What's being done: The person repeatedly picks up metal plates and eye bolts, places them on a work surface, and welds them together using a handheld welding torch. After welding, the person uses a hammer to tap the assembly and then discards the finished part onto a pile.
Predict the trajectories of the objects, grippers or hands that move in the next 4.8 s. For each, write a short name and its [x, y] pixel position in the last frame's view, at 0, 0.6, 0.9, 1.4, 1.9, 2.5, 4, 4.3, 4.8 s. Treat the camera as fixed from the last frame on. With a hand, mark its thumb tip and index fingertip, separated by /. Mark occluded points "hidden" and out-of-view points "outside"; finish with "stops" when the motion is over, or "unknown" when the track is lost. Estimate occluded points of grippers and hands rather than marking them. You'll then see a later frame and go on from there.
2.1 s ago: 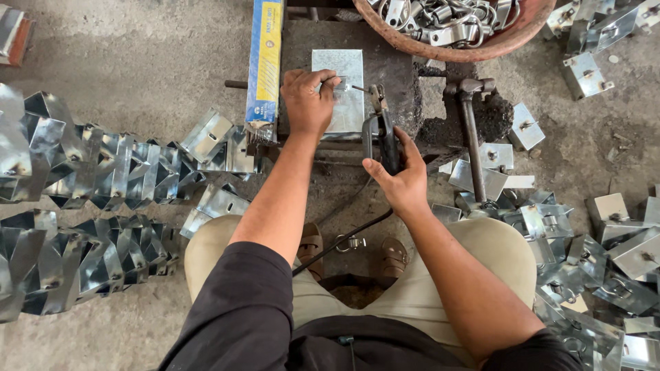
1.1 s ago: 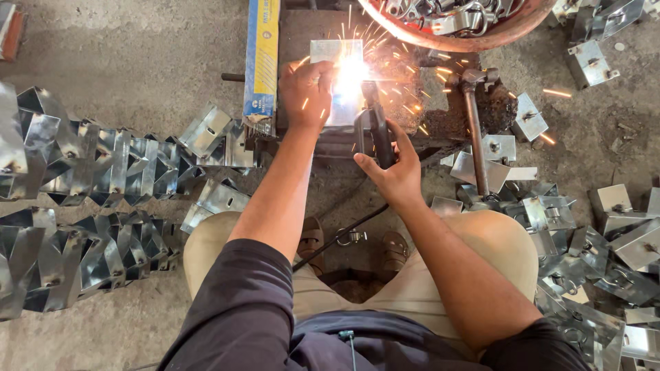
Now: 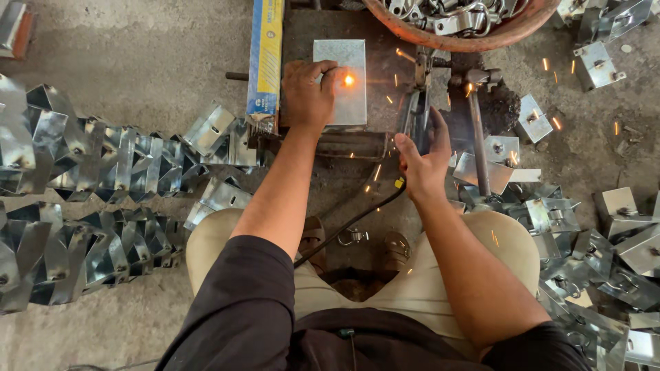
black welding electrode holder: [418, 108] [435, 111] [444, 120] [488, 147] [451, 136] [414, 145] [412, 144] [458, 125] [371, 166]
galvanized metal box with ring latch: [339, 82] [343, 89] [335, 87] [372, 109] [376, 107] [373, 100] [371, 100] [374, 109] [374, 109]
left hand: [337, 71]/[334, 68] [359, 120]/[307, 98] [362, 126]/[312, 102] [327, 149]/[389, 152] [333, 136]/[336, 71] [329, 140]/[328, 78] [330, 137]/[327, 72] [377, 160]/[366, 120] [388, 255]/[406, 225]
right hand: [398, 137]/[426, 109] [410, 133]/[443, 106] [438, 147]/[463, 111] [495, 165]/[499, 129] [441, 157]/[459, 128] [398, 169]/[424, 132] [396, 170]/[420, 133] [453, 153]/[449, 128] [378, 195]/[375, 169]

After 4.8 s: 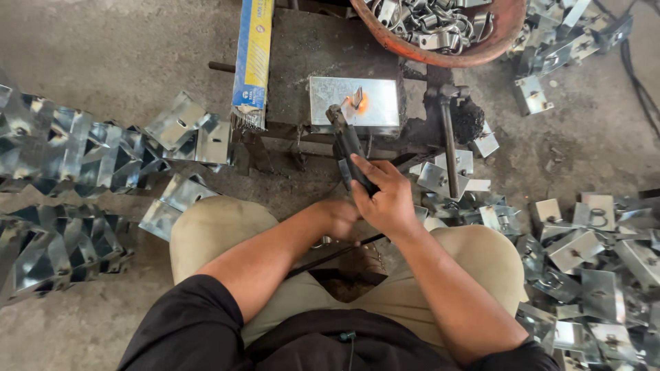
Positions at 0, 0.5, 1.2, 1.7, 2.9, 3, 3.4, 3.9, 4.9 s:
black welding electrode holder: [351, 153] [352, 147] [357, 147] [357, 144] [495, 272] [488, 275] [508, 292] hidden hidden
galvanized metal box with ring latch: [355, 103] [355, 103] [355, 103] [355, 103] [355, 103] [355, 84] [433, 151] outside hidden
left hand: [355, 248]/[371, 219] [360, 236]/[371, 207] [362, 235]/[364, 207] [359, 233]/[361, 207] [298, 124]/[303, 51] [319, 117]/[321, 47] [408, 164]/[440, 132] [542, 273]/[576, 242] [229, 216]/[220, 208]
right hand: [356, 182]/[355, 155] [353, 173]/[355, 144] [358, 172]/[359, 143] [359, 170]/[362, 142] [509, 274]/[488, 263] [499, 280]/[466, 274] [525, 295]/[515, 301] [539, 312]/[531, 314] [474, 197]/[475, 198]

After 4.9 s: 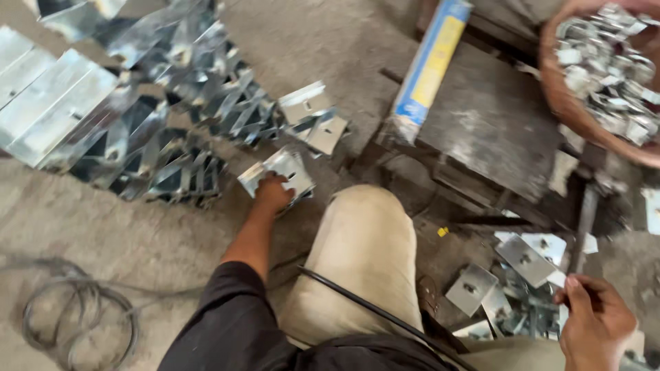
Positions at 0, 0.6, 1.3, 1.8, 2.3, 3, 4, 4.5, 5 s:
galvanized slotted metal box: [289, 171] [275, 158] [563, 224] [543, 197] [504, 165] [504, 165] [483, 190] [479, 184] [478, 192]
steel ring latch: hidden hidden hidden hidden [604, 122] [541, 220] [494, 172] [491, 165] [483, 180]
metal-handled hammer: [587, 214] [587, 214] [587, 214] [587, 214] [587, 214] [587, 214] outside [515, 222] [624, 263]
left hand: [294, 191]/[288, 180] [303, 202]/[300, 189] [469, 192]/[498, 171] [506, 219]/[514, 198] [617, 125]/[594, 101] [578, 205]/[566, 203] [516, 147]/[509, 142] [507, 156]/[500, 147] [489, 166]/[496, 151]
right hand: [571, 285]/[570, 285] [532, 255]/[532, 251] [527, 237]/[527, 231] [493, 231]/[498, 220] [505, 231]/[516, 210] [519, 242]/[530, 233] outside [505, 281]/[510, 265] [577, 292]/[578, 285]

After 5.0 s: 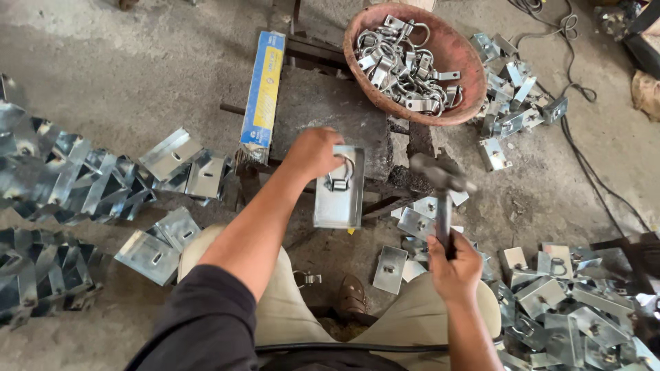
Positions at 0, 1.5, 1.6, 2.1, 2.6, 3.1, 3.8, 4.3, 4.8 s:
black welding electrode holder: hidden hidden hidden [481, 194] [378, 172] [366, 168] stops
galvanized slotted metal box: [339, 187] [333, 134] [333, 133] [335, 140] [333, 140] stops
steel ring latch: [339, 175] [335, 130] [336, 130] [336, 136] [335, 138] [335, 136] hidden hidden hidden
metal-handled hammer: [443, 201] [436, 181] stops
left hand: [339, 162]/[339, 149] [335, 125]/[330, 118] [332, 123]/[329, 120] [332, 128]/[332, 123] [330, 129]/[332, 124] [333, 128]/[332, 123] [331, 125]/[332, 121] stops
right hand: [428, 237]/[431, 231] [468, 313]/[450, 312] [471, 306]/[458, 303] [484, 199]/[490, 188] [369, 191]/[383, 172] [357, 187]/[371, 167] stops

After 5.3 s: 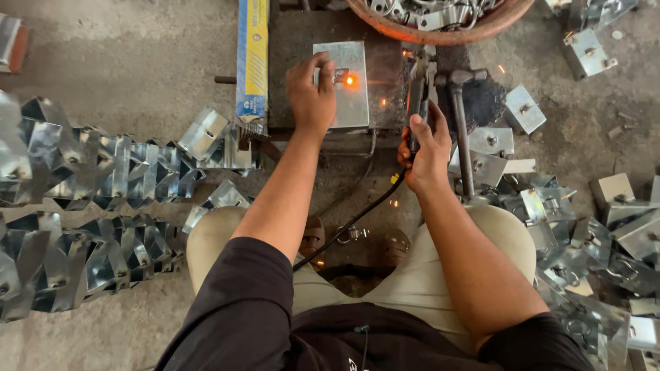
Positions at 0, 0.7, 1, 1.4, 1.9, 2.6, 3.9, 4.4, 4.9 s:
black welding electrode holder: [418, 98] [453, 105] [472, 116] [462, 121] [543, 160] hidden hidden hidden hidden
galvanized slotted metal box: [341, 85] [332, 86] [338, 101] [342, 101] [352, 108] [380, 139] [326, 67] stops
steel ring latch: hidden hidden [335, 107] [338, 117] [343, 123] [364, 150] [354, 75] stops
metal-handled hammer: [460, 118] [460, 118] [460, 118] [460, 118] [460, 118] [460, 118] [421, 71] [394, 82] [382, 94]
left hand: [329, 63]/[325, 57] [356, 121]/[305, 98] [302, 144]/[356, 133] [304, 147]/[364, 138] [301, 144]/[363, 144] [308, 141]/[369, 175] [319, 103]/[323, 100] [318, 102]/[322, 101] [315, 101]/[318, 101]
right hand: [416, 117]/[428, 99] [460, 126]/[460, 103] [494, 118]/[468, 120] [477, 123]/[453, 133] [602, 161]/[539, 170] [482, 180]/[507, 132] [419, 129]/[435, 104] [391, 138]/[406, 115] [381, 139]/[393, 117]

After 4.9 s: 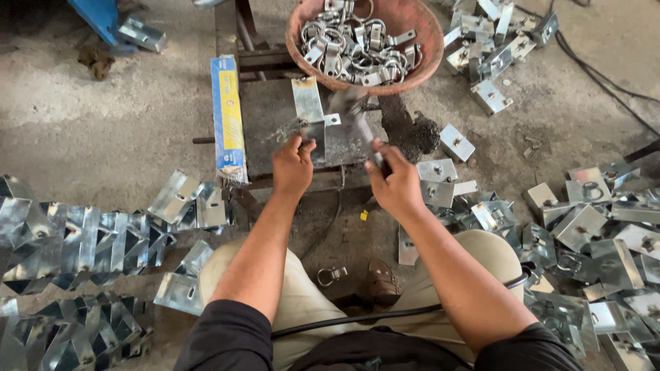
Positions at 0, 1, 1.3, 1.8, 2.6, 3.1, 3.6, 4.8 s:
black welding electrode holder: hidden hidden hidden hidden [384, 157] [368, 161] [366, 155] [392, 136]
galvanized slotted metal box: [309, 115] [310, 136] [306, 130] [333, 140] [341, 133] stops
steel ring latch: [332, 120] [294, 136] [295, 137] [327, 135] [353, 126] stops
metal-handled hammer: [364, 129] [405, 148] [414, 156] stops
small dark metal strip: hidden hidden hidden hidden [297, 162] [296, 167] [237, 156] hidden
left hand: [305, 143]/[307, 143] [319, 166]/[321, 152] [315, 162]/[321, 152] [336, 161]/[335, 173] [309, 159]/[301, 155] [308, 163]/[301, 156] [249, 149]/[240, 149] [225, 189]/[216, 194]
right hand: [370, 164]/[377, 145] [414, 178]/[417, 161] [433, 175]/[441, 160] [516, 270]/[503, 286] [385, 170]/[393, 147] [358, 173]/[371, 150] [363, 176]/[372, 155] [396, 154]/[385, 135]

